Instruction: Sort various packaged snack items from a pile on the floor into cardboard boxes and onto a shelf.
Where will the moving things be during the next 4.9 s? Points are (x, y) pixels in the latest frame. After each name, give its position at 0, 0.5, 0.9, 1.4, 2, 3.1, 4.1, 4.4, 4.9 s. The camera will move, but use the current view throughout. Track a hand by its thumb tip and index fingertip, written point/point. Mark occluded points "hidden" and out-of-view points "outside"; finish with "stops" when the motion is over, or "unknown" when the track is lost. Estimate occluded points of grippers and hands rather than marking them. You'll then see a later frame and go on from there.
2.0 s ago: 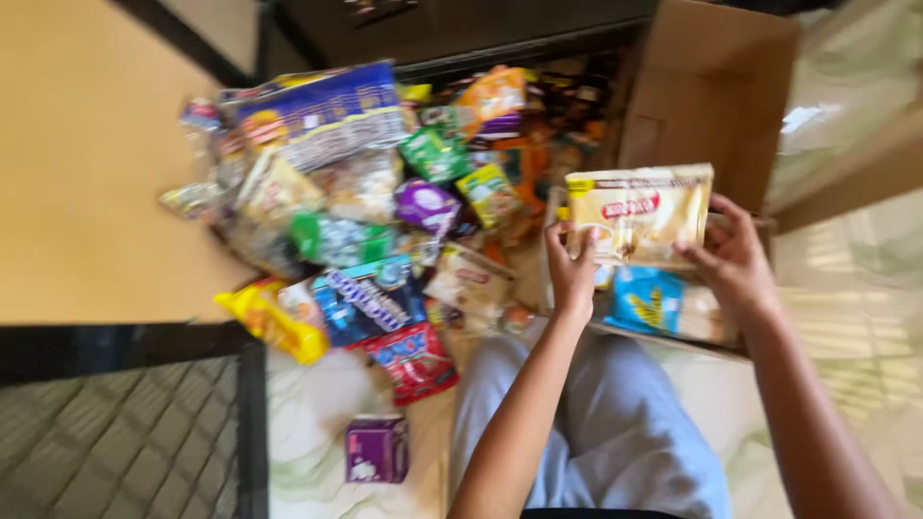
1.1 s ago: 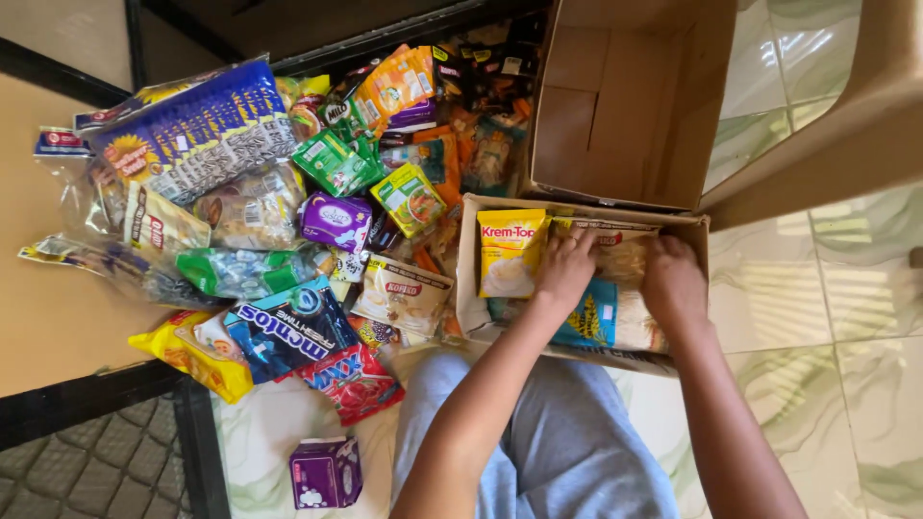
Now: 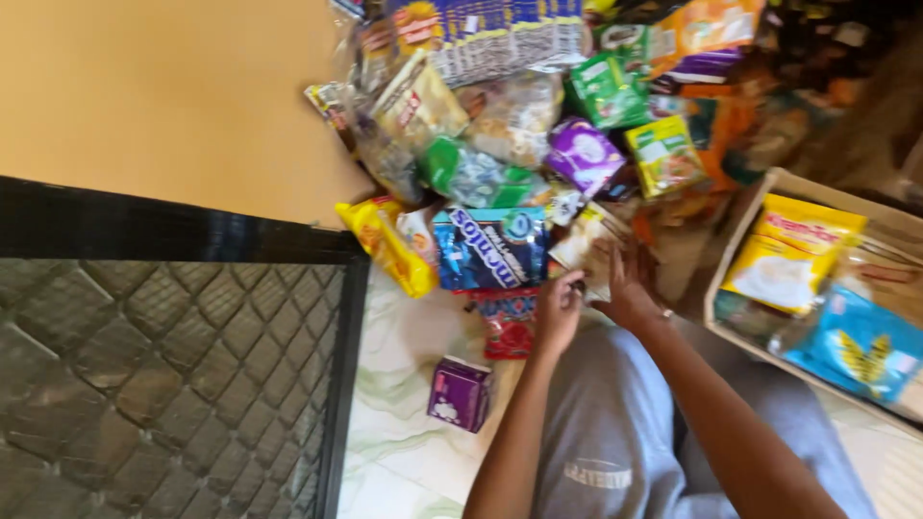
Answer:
cream Kopiko coffee sachet: (594, 248) (590, 274) (756, 283) outside (906, 294) (910, 318) stops
blue Mentos bag: (489, 248) (489, 248) (489, 248) (489, 248) (489, 248) (489, 248) (512, 253) (613, 274) outside
left hand: (578, 291)/(579, 273) (561, 269)/(568, 261) (694, 268)/(710, 249) (862, 308)/(888, 265) (839, 309)/(863, 291) (767, 325)/(787, 281) (501, 295)/(503, 288) (579, 287)/(581, 269) (911, 248)/outside
right hand: (589, 302)/(597, 242) (610, 316)/(592, 269) (789, 330)/(839, 302) outside (910, 330)/(894, 302) (850, 305)/(832, 266) (534, 265)/(546, 243) (671, 312)/(662, 285) outside

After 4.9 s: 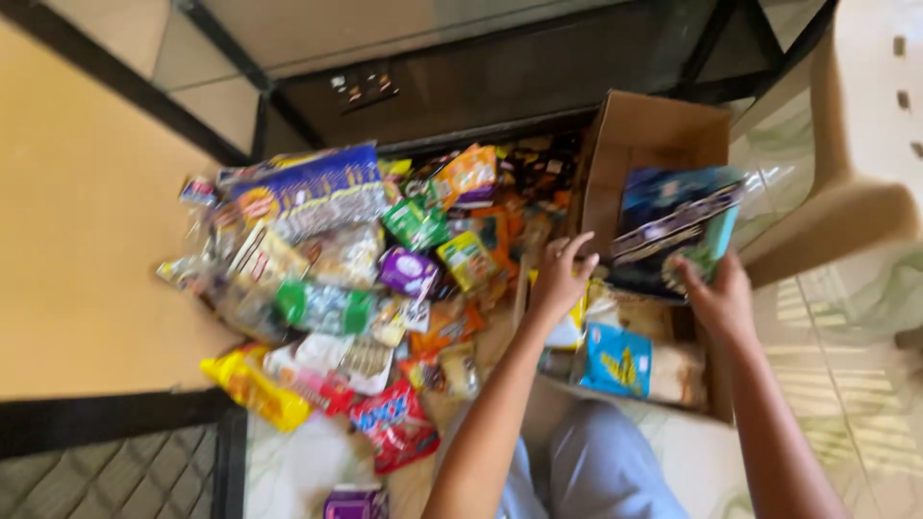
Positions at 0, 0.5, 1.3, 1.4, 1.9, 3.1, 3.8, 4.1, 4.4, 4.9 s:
blue Mentos bag: (675, 231) (610, 224) (594, 205) stops
purple soft pack with white oval label: (408, 272) (408, 272) (408, 272) (408, 272) (402, 273) (656, 201) (646, 222) (643, 228) hidden hidden
left hand: (595, 258)/(587, 233) (579, 256)/(589, 214) (521, 343)/(511, 334) (517, 342)/(512, 336) (430, 333)/(419, 316) (613, 285)/(614, 243) (606, 286)/(607, 252) (603, 287)/(604, 253) (582, 272)/(564, 235) (402, 355)/(391, 340)
right hand: (673, 263)/(686, 258) (614, 245)/(632, 234) (621, 348)/(613, 334) (578, 340)/(567, 329) (413, 298)/(418, 250) (634, 221)/(657, 178) (627, 236)/(647, 200) (625, 247)/(647, 209) (583, 215)/(589, 180) (382, 329)/(360, 316)

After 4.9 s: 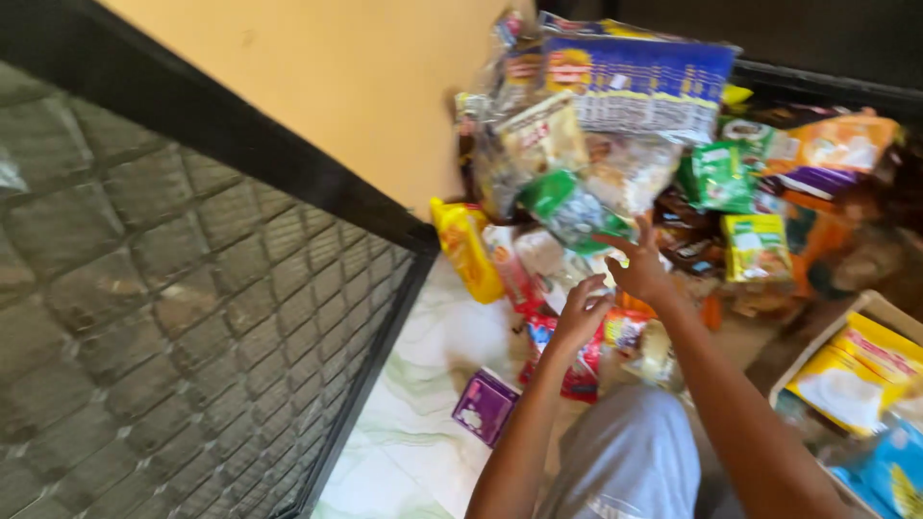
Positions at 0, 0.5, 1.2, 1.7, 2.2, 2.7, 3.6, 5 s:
green and clear candy bag: (577, 212) (624, 289) outside outside outside outside stops
strip of orange drink sachets: (834, 146) (834, 146) (834, 146) (834, 146) (834, 146) (834, 146) (770, 182) (650, 353)
green Milo sachets: (717, 176) (717, 176) (717, 176) (717, 176) (717, 176) (717, 176) (689, 190) (644, 242)
left hand: (609, 297)/(603, 275) (589, 283)/(612, 281) outside outside outside (860, 277)/(904, 239) (688, 234)/(694, 231) (742, 284)/(751, 243)
right hand: (609, 261)/(599, 236) (664, 300)/(657, 294) outside outside outside outside (763, 202)/(769, 138) (838, 167)/(869, 163)

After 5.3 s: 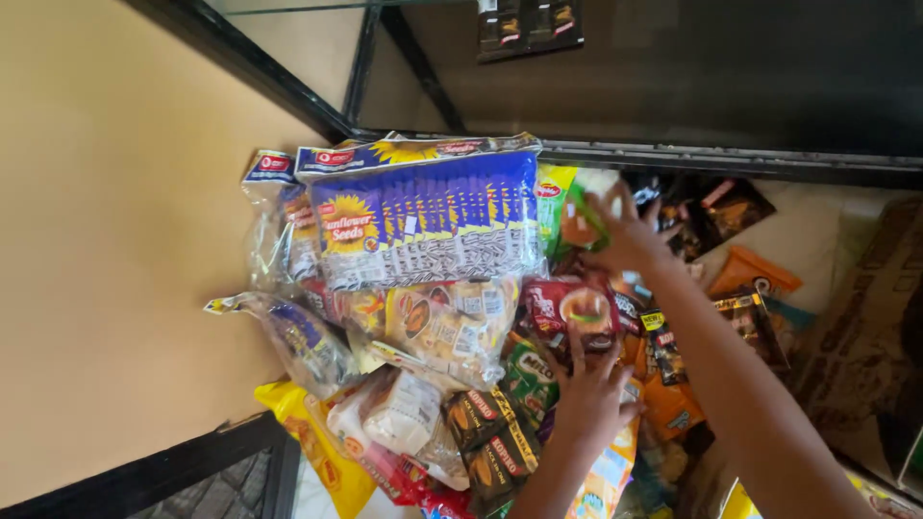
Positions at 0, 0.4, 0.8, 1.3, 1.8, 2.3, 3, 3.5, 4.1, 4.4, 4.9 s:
black Kopiko twin sachet: (710, 336) (710, 336) (710, 336) (710, 336) (570, 426) (571, 471) (564, 499) outside outside outside outside
black Kopiko twin sachet: (710, 216) (710, 216) (691, 218) (663, 269) (603, 317) stops
cream Kopiko coffee sachet: hidden (600, 289) (615, 312) (637, 319) stops
maroon coffee sachet: (574, 313) (486, 480) stops
black Kopiko twin sachet: (493, 444) (493, 444) (493, 444) (493, 444) (456, 447) (451, 470) (429, 479) (411, 475) stops
left hand: (643, 412)/(628, 371) (616, 328)/(616, 297) (631, 366)/(627, 332) (613, 381)/(606, 367) (536, 436)/(510, 415) (527, 482)/(497, 462) (529, 493)/(498, 462) outside outside outside outside
right hand: (579, 260)/(595, 194) (641, 428)/(597, 383) (656, 244)/(668, 194) (679, 285)/(662, 250) outside/(566, 472) outside/(574, 485) outside/(598, 469) outside outside outside outside

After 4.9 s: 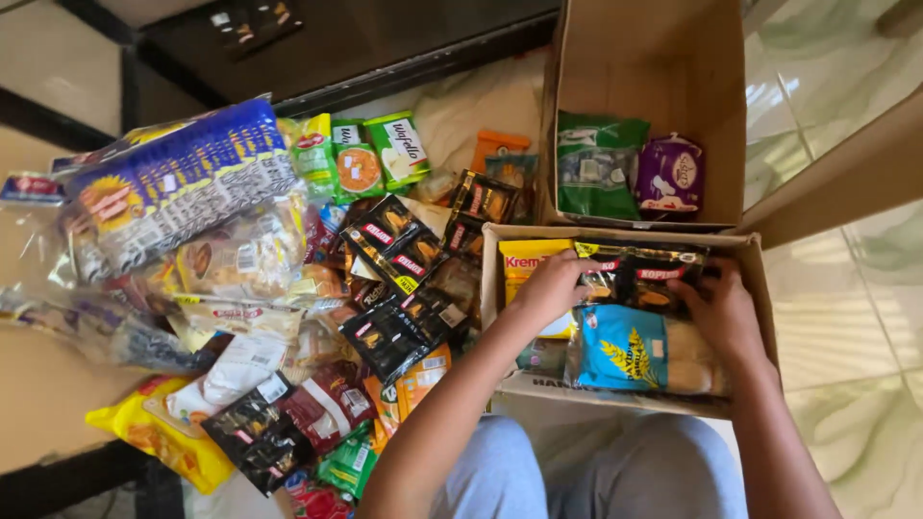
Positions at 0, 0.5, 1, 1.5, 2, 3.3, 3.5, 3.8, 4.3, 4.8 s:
black Kopiko twin sachet: (639, 277) (637, 272) (620, 276) (620, 276) (620, 276) hidden hidden hidden hidden hidden
black Kopiko twin sachet: (399, 330) (399, 330) (399, 330) (403, 330) (395, 358) (622, 273) (611, 276) (611, 276) (611, 276) hidden
black Kopiko twin sachet: (392, 245) (392, 245) (392, 245) (392, 245) (392, 245) (392, 245) (392, 245) (401, 248) (405, 289) (600, 288)
left hand: (594, 294)/(608, 265) (594, 290)/(604, 276) (538, 326)/(558, 301) (352, 420)/(334, 403) (344, 389)/(355, 364) (576, 290)/(583, 272) (543, 299)/(552, 282) (431, 337)/(424, 303) (395, 309)/(375, 284) (567, 292)/(561, 274)
right hand: (676, 285)/(716, 264) (659, 282)/(653, 255) (617, 280)/(605, 266) (398, 384)/(387, 337) (441, 350)/(421, 335) (646, 321)/(641, 284) (589, 269)/(573, 252) (434, 283)/(407, 258) (410, 331)/(397, 302) (636, 293)/(631, 280)

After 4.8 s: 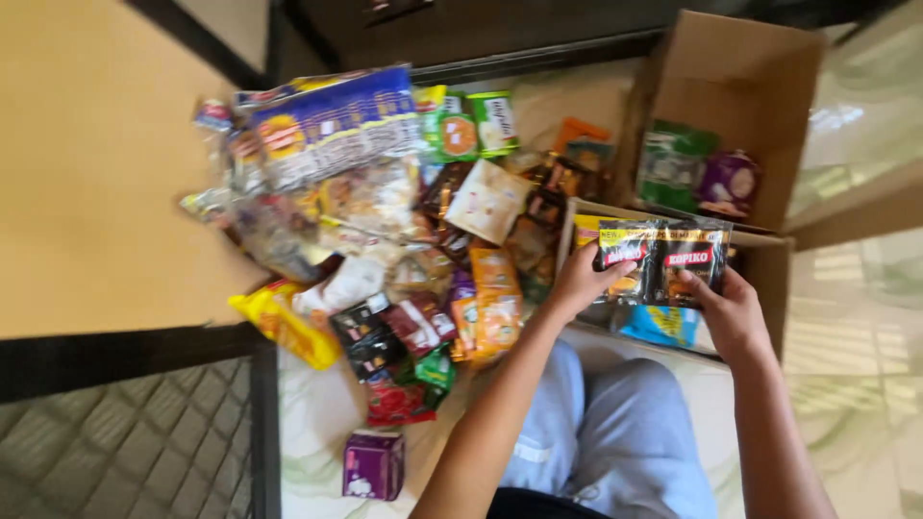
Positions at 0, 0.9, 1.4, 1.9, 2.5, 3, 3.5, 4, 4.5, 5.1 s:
black Kopiko twin sachet: (663, 262) (688, 235) (624, 183) (624, 183) hidden hidden hidden hidden hidden hidden
black Kopiko twin sachet: (554, 190) (554, 190) (539, 194) (556, 175) (681, 248) (669, 264) (677, 258) (677, 258) (677, 258) hidden
cream Kopiko coffee sachet: (487, 200) (487, 200) (487, 200) (487, 200) (487, 200) (487, 200) (487, 200) (476, 202) (532, 246) (682, 249)
left hand: (634, 263)/(628, 249) (641, 269)/(652, 258) (530, 232)/(533, 208) (539, 264)/(537, 246) (647, 250)/(631, 234) (632, 275)/(649, 253) (548, 268)/(545, 245) (508, 300)/(479, 270) (484, 252)/(470, 239) (627, 268)/(649, 229)
right hand: (690, 272)/(687, 262) (690, 281)/(680, 268) (558, 187)/(554, 175) (567, 174)/(574, 153) (714, 257)/(727, 244) (689, 280)/(688, 268) (592, 240)/(588, 232) (469, 244)/(471, 206) (565, 253)/(562, 244) (701, 276)/(720, 253)

